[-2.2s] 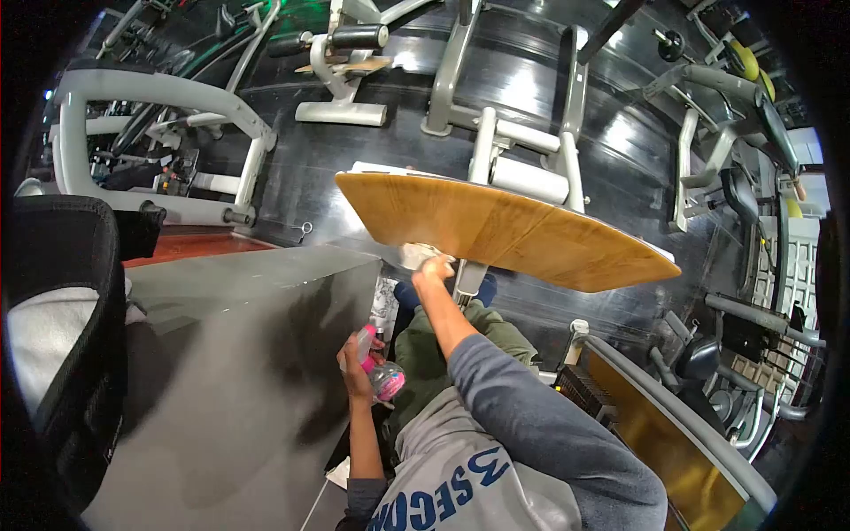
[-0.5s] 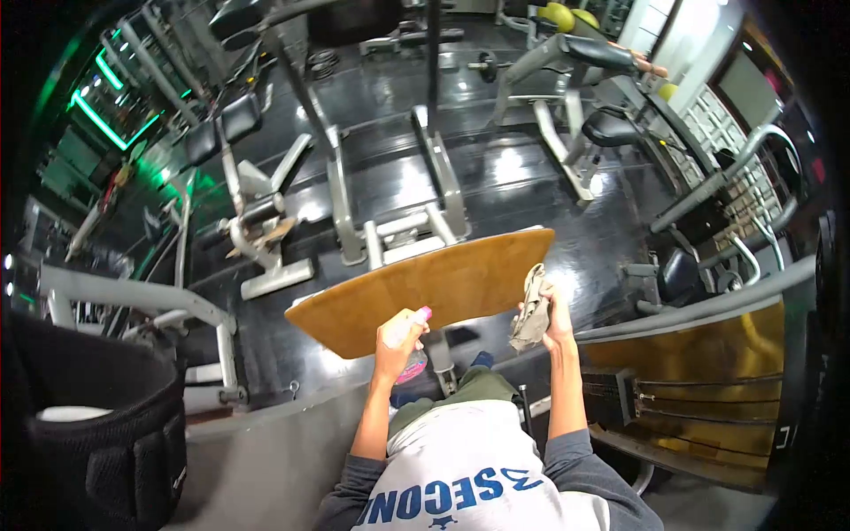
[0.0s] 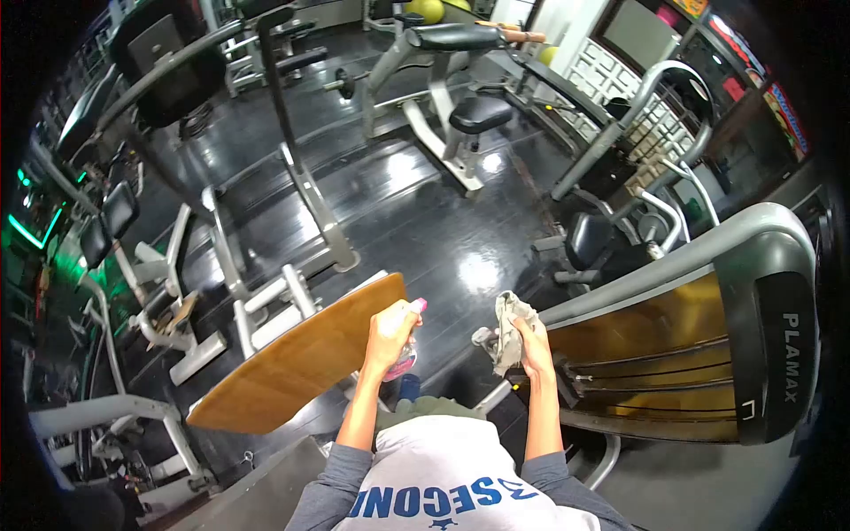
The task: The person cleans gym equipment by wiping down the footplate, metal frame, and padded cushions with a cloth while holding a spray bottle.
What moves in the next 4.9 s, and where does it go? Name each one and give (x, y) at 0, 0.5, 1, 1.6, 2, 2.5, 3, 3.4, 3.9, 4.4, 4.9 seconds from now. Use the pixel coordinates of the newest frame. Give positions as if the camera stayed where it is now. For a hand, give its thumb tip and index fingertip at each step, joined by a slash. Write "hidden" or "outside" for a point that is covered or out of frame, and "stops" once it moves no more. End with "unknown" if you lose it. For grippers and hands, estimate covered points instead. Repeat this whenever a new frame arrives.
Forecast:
clear spray bottle with pink nozzle: (404, 346) (480, 301) (465, 240) (399, 188) (340, 208) (360, 220) (368, 250) (350, 270) (348, 265) (375, 242) (384, 247)
beige cleaning cloth: (509, 332) (567, 332) (550, 256) (439, 175) (382, 171) (312, 194) (302, 245) (289, 269) (291, 282) (321, 296) (336, 282)
left hand: (419, 307)/(419, 322) (515, 261)/(503, 279) (486, 202)/(482, 222) (396, 155)/(402, 171) (314, 185)/(328, 195) (319, 232)/(333, 236) (334, 275)/(345, 277) (332, 276)/(344, 276) (335, 272)/(346, 269) (379, 273)/(375, 282) (398, 280)/(390, 291)
right hand: (513, 315)/(510, 303) (576, 317)/(573, 308) (552, 239)/(548, 234) (429, 162)/(428, 166) (369, 170)/(366, 173) (301, 201)/(298, 210) (296, 257)/(290, 268) (288, 281)/(283, 292) (290, 293)/(285, 304) (330, 298)/(320, 311) (345, 281)/(340, 293)

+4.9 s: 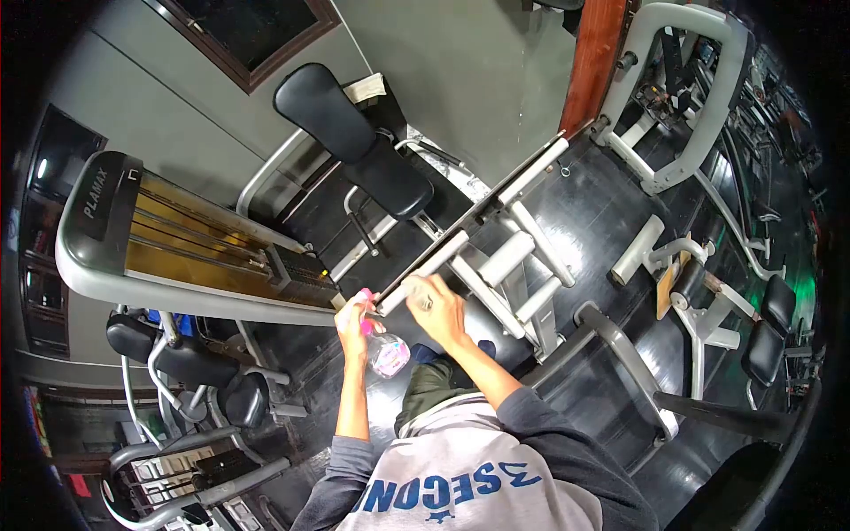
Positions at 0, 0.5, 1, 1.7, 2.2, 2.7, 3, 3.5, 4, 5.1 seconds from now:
clear spray bottle with pink nozzle: (381, 342) (384, 339) (379, 345) (351, 354) (350, 353) (349, 353) (352, 355) (354, 348) (375, 346) (429, 310)
beige cleaning cloth: (421, 295) (448, 266) (445, 268) (371, 335) (391, 315) (412, 322) (390, 334) (428, 315) (458, 270) (457, 291)
left hand: (357, 301)/(372, 296) (369, 302)/(372, 295) (359, 302)/(369, 309) (353, 308)/(366, 308) (354, 308)/(373, 305) (356, 310)/(370, 304) (357, 308)/(372, 303) (358, 306)/(370, 300) (381, 302)/(389, 295) (439, 268)/(437, 273)
right hand: (412, 297)/(412, 281) (442, 251)/(452, 242) (448, 244)/(460, 243) (371, 339)/(375, 323) (387, 319)/(395, 306) (413, 309)/(421, 301) (393, 321)/(400, 313) (430, 298)/(436, 294) (466, 248)/(471, 246) (449, 275)/(452, 269)

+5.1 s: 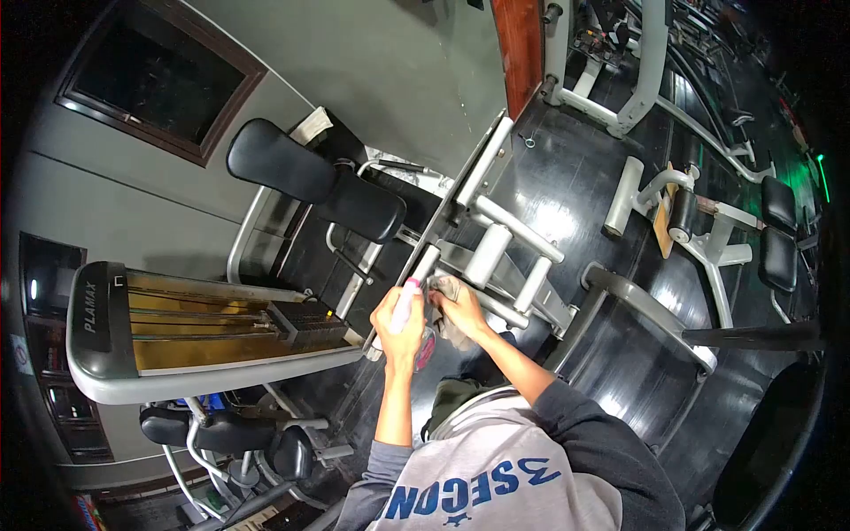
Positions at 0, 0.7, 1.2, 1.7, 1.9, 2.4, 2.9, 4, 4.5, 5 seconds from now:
clear spray bottle with pink nozzle: (417, 335) (416, 298) (418, 292) (419, 286) (420, 284) (421, 280) (417, 294) (454, 230) (450, 255) (454, 245)
beige cleaning cloth: (445, 304) (449, 235) (449, 251) (453, 240) (447, 247) (449, 249) (467, 248) (525, 259) (466, 201) (473, 196)
left hand: (414, 292)/(416, 296) (420, 249)/(420, 259) (415, 257)/(419, 263) (404, 263)/(413, 268) (404, 270)/(412, 268) (401, 267)/(414, 267) (405, 263)/(415, 263) (468, 209)/(454, 226) (440, 212)/(445, 213) (448, 207)/(449, 211)
right hand: (432, 292)/(435, 284) (442, 224)/(451, 216) (441, 237)/(445, 228) (450, 224)/(451, 218) (447, 224)/(451, 218) (450, 227)/(456, 222) (460, 226)/(454, 229) (534, 221)/(516, 224) (461, 190)/(469, 182) (470, 176)/(477, 175)

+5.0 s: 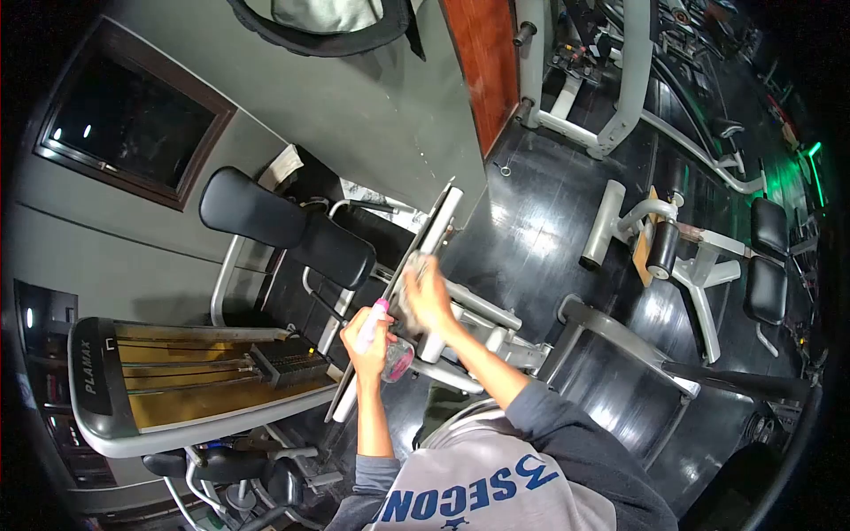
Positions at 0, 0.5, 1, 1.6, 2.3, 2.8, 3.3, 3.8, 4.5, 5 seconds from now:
clear spray bottle with pink nozzle: (390, 349) (405, 307) (406, 300) (405, 297) (391, 340) (395, 338) (397, 337) (405, 320) (408, 313) (426, 362)
beige cleaning cloth: (414, 288) (451, 219) (462, 205) (453, 220) (422, 297) (430, 299) (434, 281) (457, 272) (464, 230) (491, 306)
left hand: (382, 313)/(387, 311) (403, 269)/(407, 273) (404, 273)/(409, 274) (401, 273)/(408, 272) (371, 303)/(386, 295) (380, 305)/(392, 301) (378, 301)/(391, 300) (396, 287)/(404, 285) (394, 285)/(404, 282) (428, 301)/(431, 312)
right hand: (411, 268)/(420, 262) (449, 183)/(465, 183) (456, 175)/(464, 168) (457, 233)/(451, 209) (423, 308)/(411, 286) (419, 288)/(428, 281) (435, 255)/(444, 252) (455, 245)/(457, 241) (467, 204)/(476, 199) (488, 286)/(487, 275)

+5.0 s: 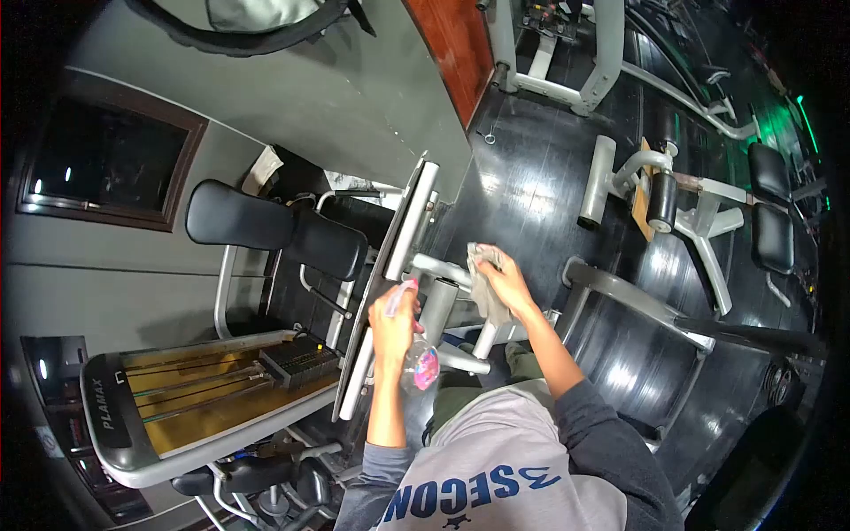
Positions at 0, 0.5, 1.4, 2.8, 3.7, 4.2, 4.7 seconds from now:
clear spray bottle with pink nozzle: (420, 350) (426, 358) (428, 368) (424, 375) (410, 409) (410, 423) (404, 445)
beige cleaning cloth: (485, 281) (432, 263) (424, 267) (424, 298) (422, 334) (422, 366) (407, 364)
left hand: (412, 286)/(419, 297) (405, 302)/(419, 310) (407, 327)/(413, 319) (410, 335)/(418, 329) (396, 380)/(402, 378) (390, 397)/(397, 397) (387, 421)/(395, 419)
right hand: (479, 261)/(477, 249) (434, 271)/(427, 250) (426, 273)/(419, 256) (433, 301)/(418, 295) (429, 336)/(411, 329) (429, 368)/(404, 367) (413, 369)/(396, 366)

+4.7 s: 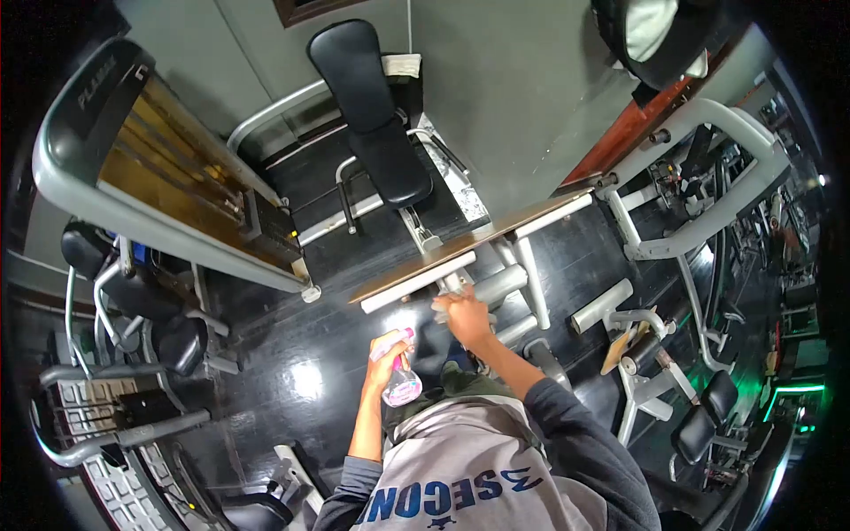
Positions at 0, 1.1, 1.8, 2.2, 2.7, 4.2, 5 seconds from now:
clear spray bottle with pink nozzle: (401, 376) (369, 404) (382, 397) (403, 391) (427, 369) (496, 320) (505, 315)
beige cleaning cloth: (450, 307) (472, 303) (487, 323) (485, 320) (480, 317) (554, 314) (541, 267)
left hand: (405, 342)/(410, 346) (384, 380)/(387, 379) (398, 373)/(401, 374) (421, 365)/(420, 369) (444, 347)/(444, 350) (515, 283)/(512, 292) (516, 282)/(511, 292)
right hand: (451, 314)/(439, 301) (466, 308)/(470, 294) (483, 320)/(487, 315) (497, 302)/(500, 300) (500, 306)/(499, 309) (564, 302)/(565, 297) (542, 270)/(540, 264)

